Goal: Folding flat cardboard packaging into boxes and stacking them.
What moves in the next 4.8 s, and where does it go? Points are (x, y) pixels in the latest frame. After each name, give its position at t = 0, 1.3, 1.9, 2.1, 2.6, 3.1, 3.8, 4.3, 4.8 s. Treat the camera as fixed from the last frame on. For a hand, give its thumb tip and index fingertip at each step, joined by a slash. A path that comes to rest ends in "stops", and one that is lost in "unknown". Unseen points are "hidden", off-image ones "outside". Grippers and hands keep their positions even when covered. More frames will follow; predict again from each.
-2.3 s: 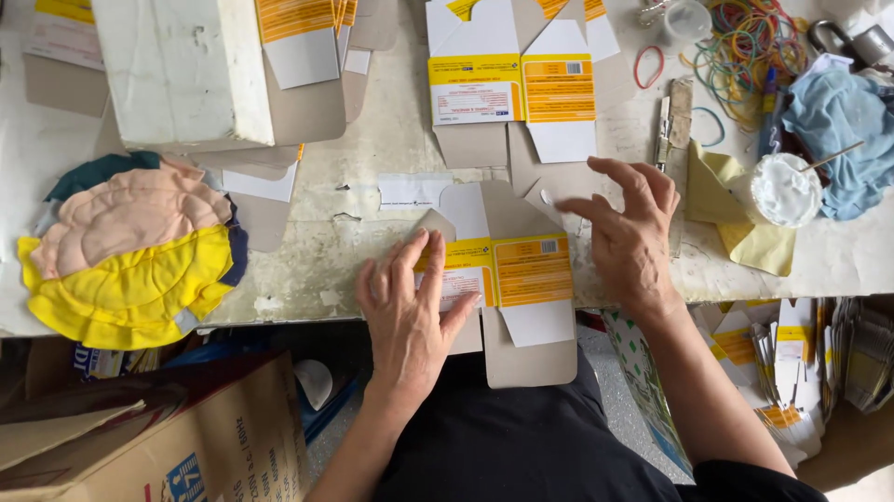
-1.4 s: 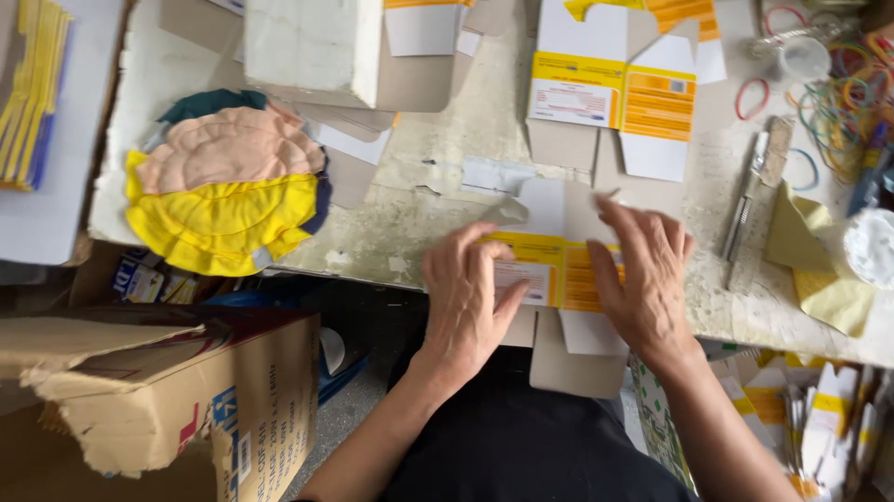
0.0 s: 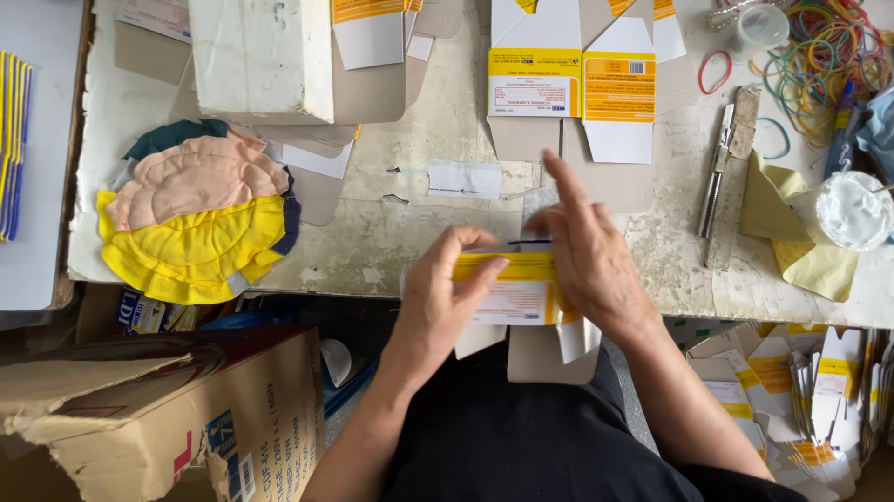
yellow and white cardboard carton: (520, 293) outside (362, 12) stops
yellow and white cardboard carton: (576, 85) (576, 85) (586, 100) (541, 166) (540, 264) (535, 260) (545, 260) (541, 258) (534, 259)
white rectangular block: (264, 56) (252, 10) (261, 38) stops
left hand: (503, 261)/(493, 247) (294, 49)/outside (373, 50)/outside (497, 173)/(422, 82) (505, 231)/(497, 275) (486, 233)/(469, 184) (490, 255)/(486, 204) (525, 284)/(483, 217) (523, 287)/(480, 222)
right hand: (554, 217)/(554, 155) outside (597, 144)/(700, 28) (583, 216)/(706, 87) (635, 236)/(668, 159) (558, 249)/(634, 169) (882, 264)/(860, 230) (639, 228)/(601, 196) (647, 222)/(607, 217)

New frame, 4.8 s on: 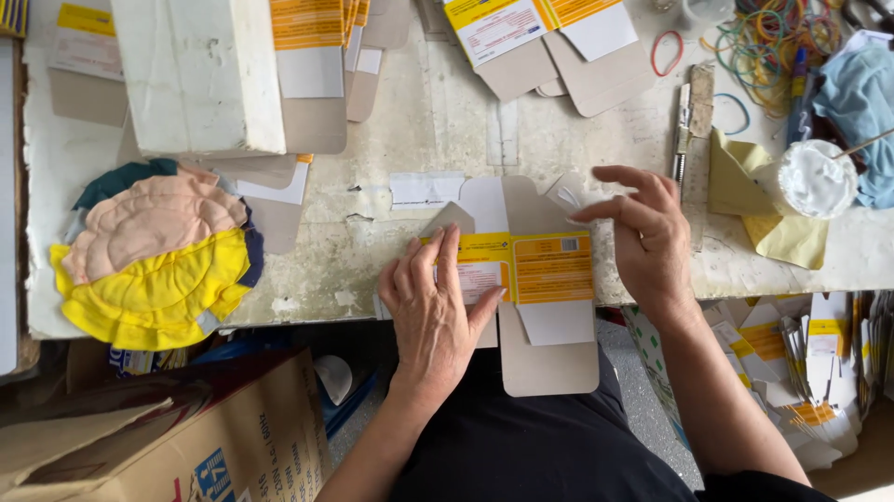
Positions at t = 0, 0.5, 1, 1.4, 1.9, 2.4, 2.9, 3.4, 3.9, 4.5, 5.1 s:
yellow and white cardboard carton: (507, 269) (502, 274) (505, 301) (528, 310) (488, 308) (407, 289) (368, 34) (312, 5) (311, 21) stops
yellow and white cardboard carton: (539, 20) (539, 20) (539, 20) (539, 20) (539, 20) (539, 20) (539, 20) (539, 20) (499, 159) (501, 297) (528, 285)
white rectangular block: (200, 72) (200, 72) (200, 72) (200, 72) (200, 72) (200, 72) (219, 39) (207, 46) (211, 68) stops
left hand: (503, 293)/(451, 234) (490, 295)/(443, 259) (479, 289)/(481, 264) (469, 285)/(473, 276) (476, 279)/(454, 257) (371, 255)/(366, 216) (262, 61)/outside (260, 86)/outside (289, 76)/(203, 9) (472, 240)/(468, 178) (504, 264)/(510, 221)
right hand: (619, 215)/(579, 215) (551, 240)/(526, 207) (550, 232)/(573, 175) (628, 217)/(659, 170) (518, 222)/(507, 163) (471, 188)/(469, 126) outside outside (496, 187)/(524, 87) (545, 233)/(566, 150) (609, 199)/(648, 153)

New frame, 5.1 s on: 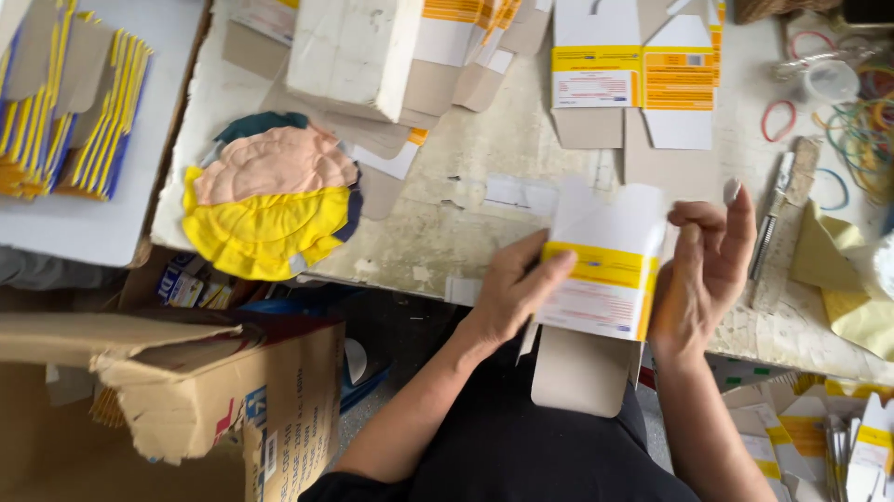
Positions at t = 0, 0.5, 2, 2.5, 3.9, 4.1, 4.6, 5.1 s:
yellow and white cardboard carton: (598, 286) (618, 277) (608, 269) (598, 267) (601, 312) (606, 317) (563, 279) (543, 203)
left hand: (575, 264)/(584, 230) (552, 256)/(547, 229) (570, 294)/(533, 226) (570, 297)/(530, 232) (542, 281)/(552, 278) (547, 279)/(553, 283) (539, 254)/(539, 217) (467, 168)/(451, 118)
right hand: (686, 229)/(736, 193) (618, 270)/(692, 206) (691, 247)/(663, 223) (664, 238)/(652, 221) (724, 242)/(785, 202) (679, 261)/(750, 207) (583, 218)/(601, 162) (598, 202)/(650, 103)

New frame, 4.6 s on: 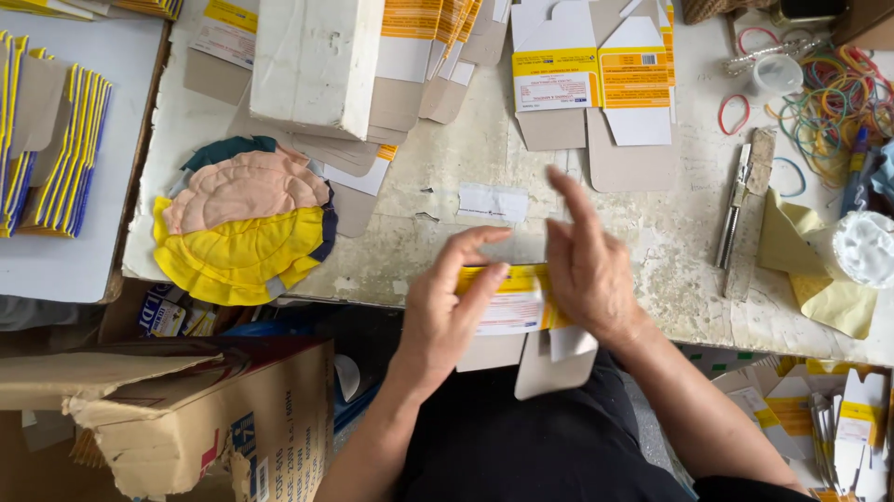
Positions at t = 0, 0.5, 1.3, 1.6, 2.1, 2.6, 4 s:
yellow and white cardboard carton: (524, 303) (498, 227) (417, 35) (418, 45) stops
yellow and white cardboard carton: (595, 79) (595, 79) (595, 79) (595, 89) (565, 239) (583, 286) (555, 281)
white rectangular block: (317, 63) (317, 63) (330, 47) (326, 61) stops
left hand: (507, 270)/(504, 233) (426, 190)/(406, 139) (377, 84)/outside (379, 72)/outside (530, 224)/(499, 159) (524, 252)/(541, 255) (540, 295)/(501, 244)
right hand: (550, 230)/(561, 175) (564, 212)/(605, 112) (429, 0)/outside (600, 129)/(688, 19) (594, 285)/(726, 181) (613, 284)/(682, 212) (644, 229)/(615, 226)

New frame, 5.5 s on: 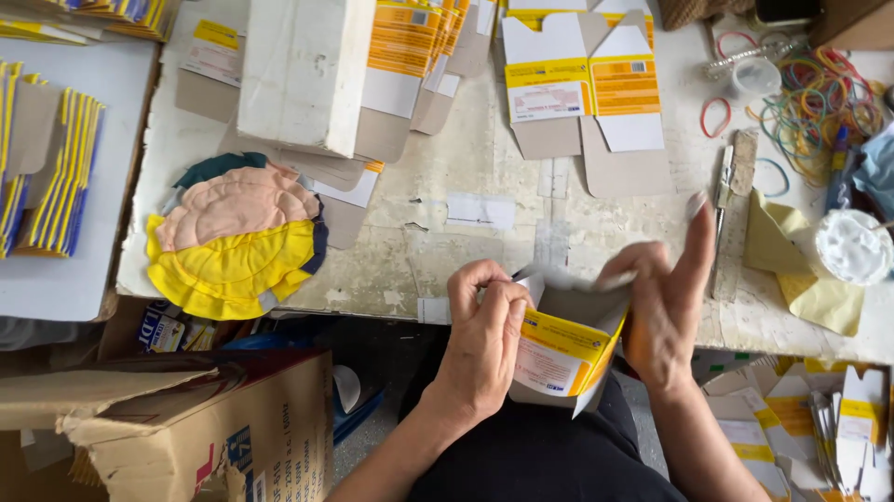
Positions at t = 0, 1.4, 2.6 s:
yellow and white cardboard carton: (562, 351) (426, 43) (446, 49)
yellow and white cardboard carton: (587, 88) (587, 88) (583, 242)
white rectangular block: (306, 72) (308, 32) (341, 48)
left hand: (522, 300)/(524, 297) (355, 79)/outside (548, 236)/(544, 183)
right hand: (640, 264)/(694, 204) (515, 5)/outside (630, 295)/(746, 220)

